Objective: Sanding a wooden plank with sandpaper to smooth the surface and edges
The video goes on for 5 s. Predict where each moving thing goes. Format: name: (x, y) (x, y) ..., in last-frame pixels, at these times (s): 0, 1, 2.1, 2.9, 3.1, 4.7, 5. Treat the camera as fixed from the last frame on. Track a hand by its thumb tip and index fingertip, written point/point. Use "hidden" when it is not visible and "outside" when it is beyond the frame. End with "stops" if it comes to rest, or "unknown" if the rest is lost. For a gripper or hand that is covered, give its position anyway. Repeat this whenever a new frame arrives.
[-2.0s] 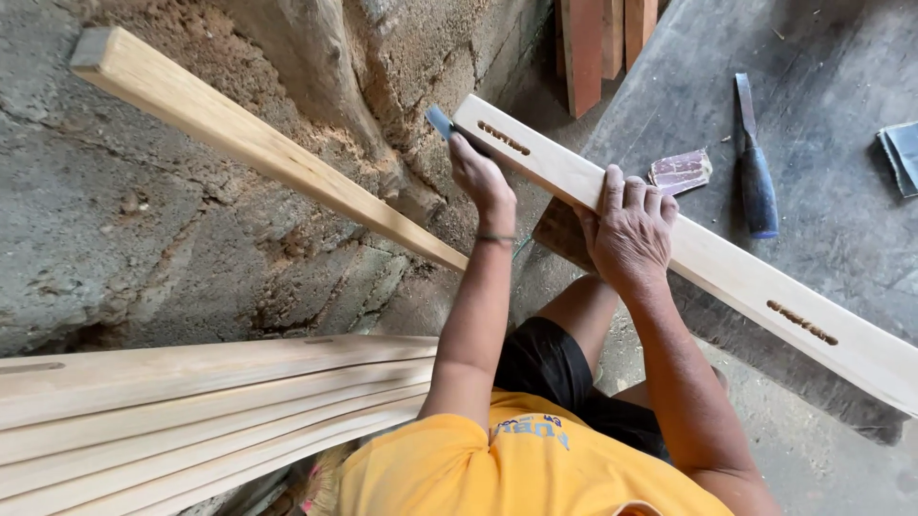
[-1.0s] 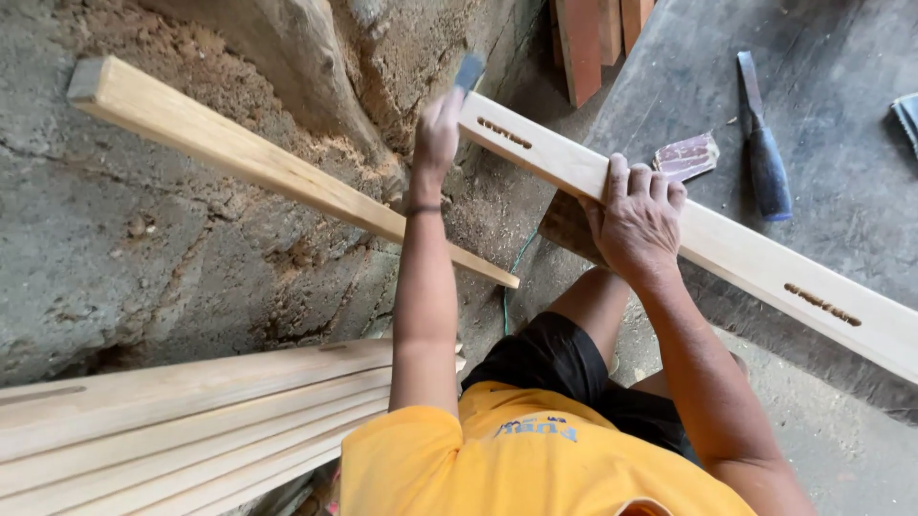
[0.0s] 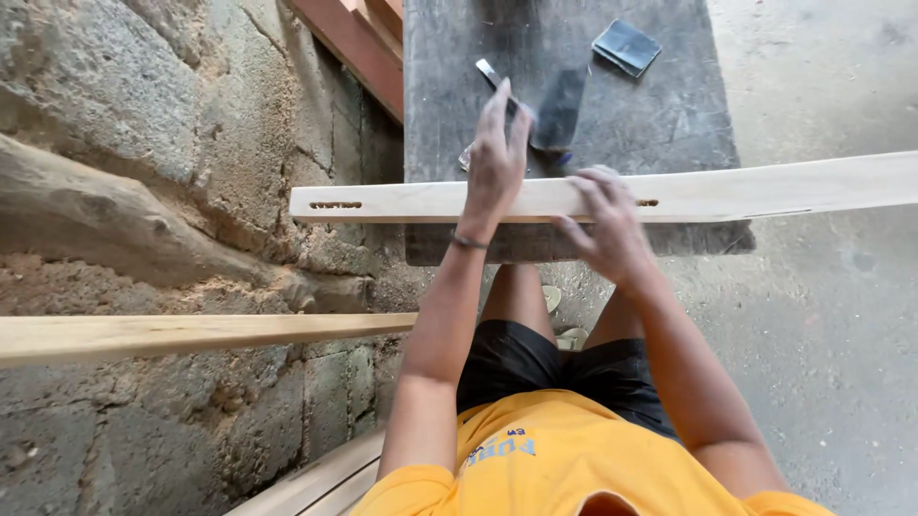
pale wooden plank with rough slots: (696, 195) (696, 198) (600, 220) (455, 281) (356, 338) hidden (236, 514)
left hand: (523, 114)/(505, 81) (300, 195)/(315, 197) (215, 248)/(224, 202) (350, 302)/(342, 211) (196, 422)/(204, 311) unknown
right hand: (557, 218)/(569, 179) (637, 234)/(676, 182) (683, 249)/(722, 223) (575, 328)/(603, 301) (498, 381)/(530, 341) (458, 357)/(451, 341) (473, 358)/(468, 345)

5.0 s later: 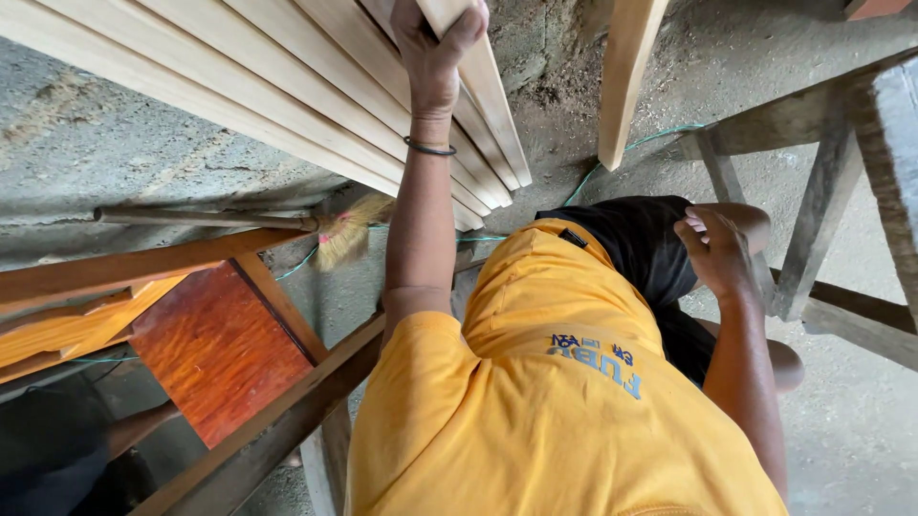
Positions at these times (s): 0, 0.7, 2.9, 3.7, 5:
pale wooden plank with rough slots: (468, 40) outside outside stops
yellowish wooden plank with slots: (633, 29) (633, 29) (633, 29) outside outside
left hand: (480, 14)/(464, 1) outside outside outside unknown
right hand: (682, 225)/(686, 211) (667, 231)/(674, 212) (674, 233)/(680, 214) (702, 252)/(707, 239) (707, 203)/(847, 153)

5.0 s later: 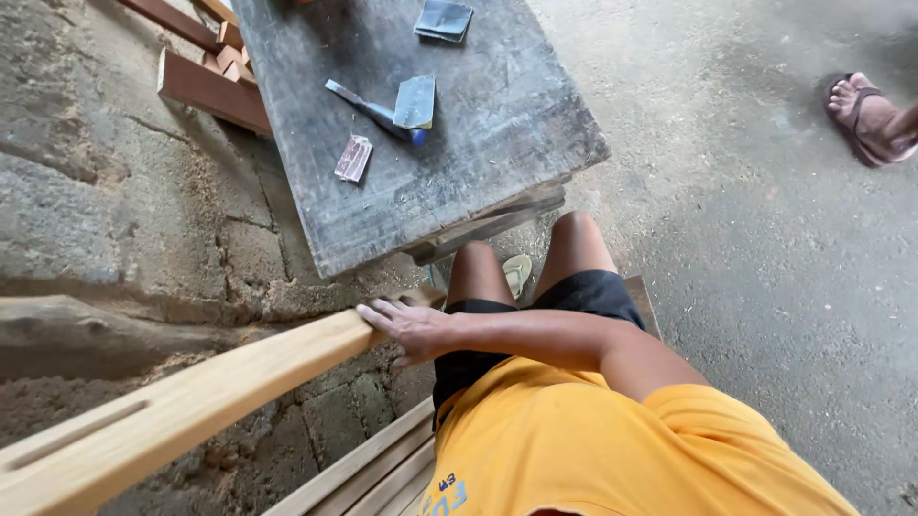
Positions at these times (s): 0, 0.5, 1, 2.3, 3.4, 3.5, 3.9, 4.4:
yellowish wooden plank with slots: (273, 365) (302, 373) (456, 253) (449, 162) (473, 154) (462, 161) (458, 161) (458, 170)
worn purple sandpaper piece: (353, 158) (353, 158) (353, 158) (353, 158) (434, 124) (499, 105) (509, 147) outside
right hand: (395, 371)/(360, 305) (415, 359)/(389, 305) (645, 236)/(636, 185) (609, 106)/(586, 50) (427, 135)/(435, 134) (498, 111)/(500, 113) (509, 164)/(502, 155) outside/(820, 16)

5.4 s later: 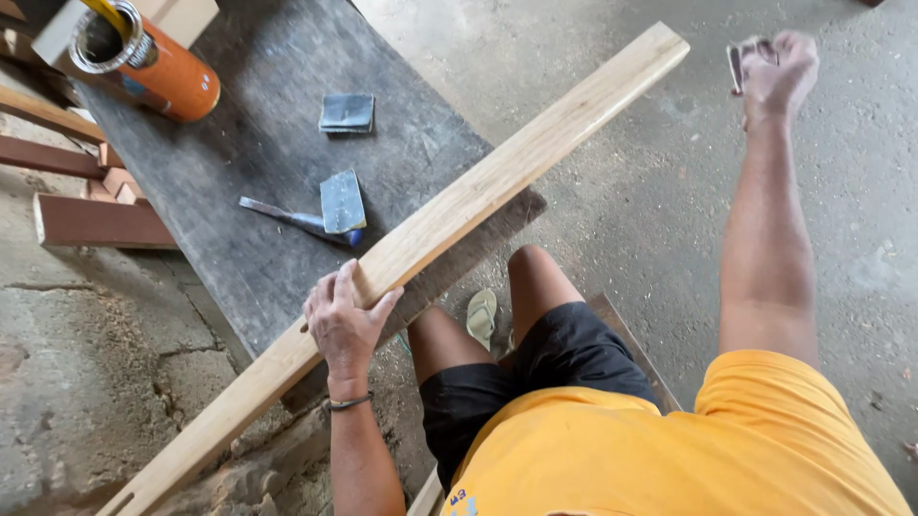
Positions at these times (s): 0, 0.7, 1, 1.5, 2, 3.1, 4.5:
worn purple sandpaper piece: (737, 69) (478, 206) (518, 174) (431, 235) (434, 214) (563, 121) (528, 148)
right hand: (760, 65)/(772, 39) (483, 226)/(467, 212) (545, 185)/(512, 163) (450, 244)/(421, 231) (451, 229)/(428, 212) (584, 129)/(563, 149) (531, 157)/(518, 145)

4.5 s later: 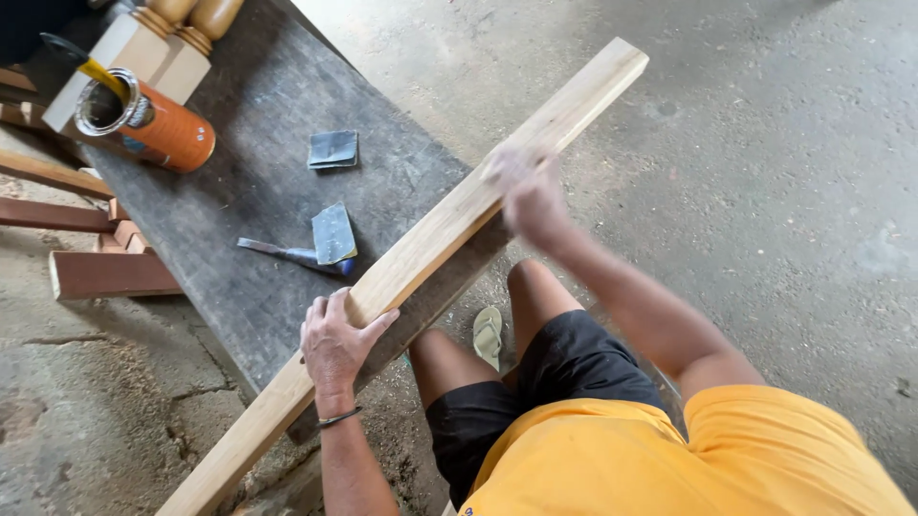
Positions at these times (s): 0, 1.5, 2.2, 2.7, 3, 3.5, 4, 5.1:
yellowish wooden plank with slots: (387, 282) (383, 287) (373, 295) (374, 293) (378, 292) (374, 293) (380, 286) (382, 286)
worn purple sandpaper piece: (503, 168) (498, 190) (437, 229) (416, 257) (540, 126) (528, 136) (565, 85) (538, 144)
right hand: (508, 176)/(495, 165) (513, 210)/(491, 192) (450, 244)/(430, 235) (429, 277)/(406, 266) (538, 143)/(522, 132) (542, 137)/(526, 138) (573, 75)/(559, 101) (554, 163)/(533, 148)

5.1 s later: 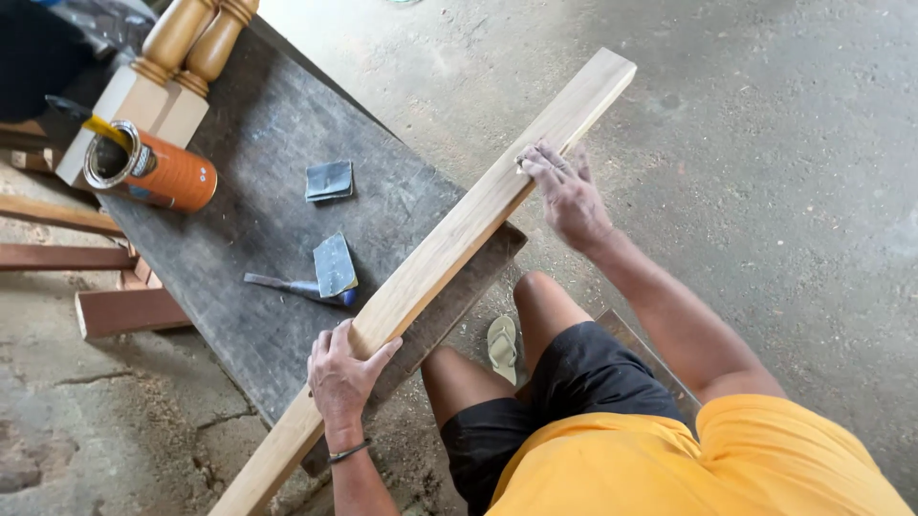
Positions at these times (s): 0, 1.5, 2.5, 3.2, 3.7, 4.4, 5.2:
yellowish wooden plank with slots: (384, 312) (380, 311) (379, 320) (374, 330) (369, 339) (396, 297) (387, 309)
worn purple sandpaper piece: (528, 162) (439, 265) (518, 171) (404, 285) (418, 264) (437, 261) (312, 434)
left hand: (398, 343)/(351, 326) (397, 342)/(349, 322) (323, 428)/(275, 419) (336, 422)/(284, 426) (334, 424)/(281, 427) (370, 380)/(314, 381) (303, 470)/(257, 475)
right hand: (547, 180)/(523, 167) (460, 288)/(434, 279) (536, 176)/(508, 169) (410, 291)/(391, 284) (427, 272)/(407, 262) (473, 268)/(422, 268) (341, 430)/(303, 444)

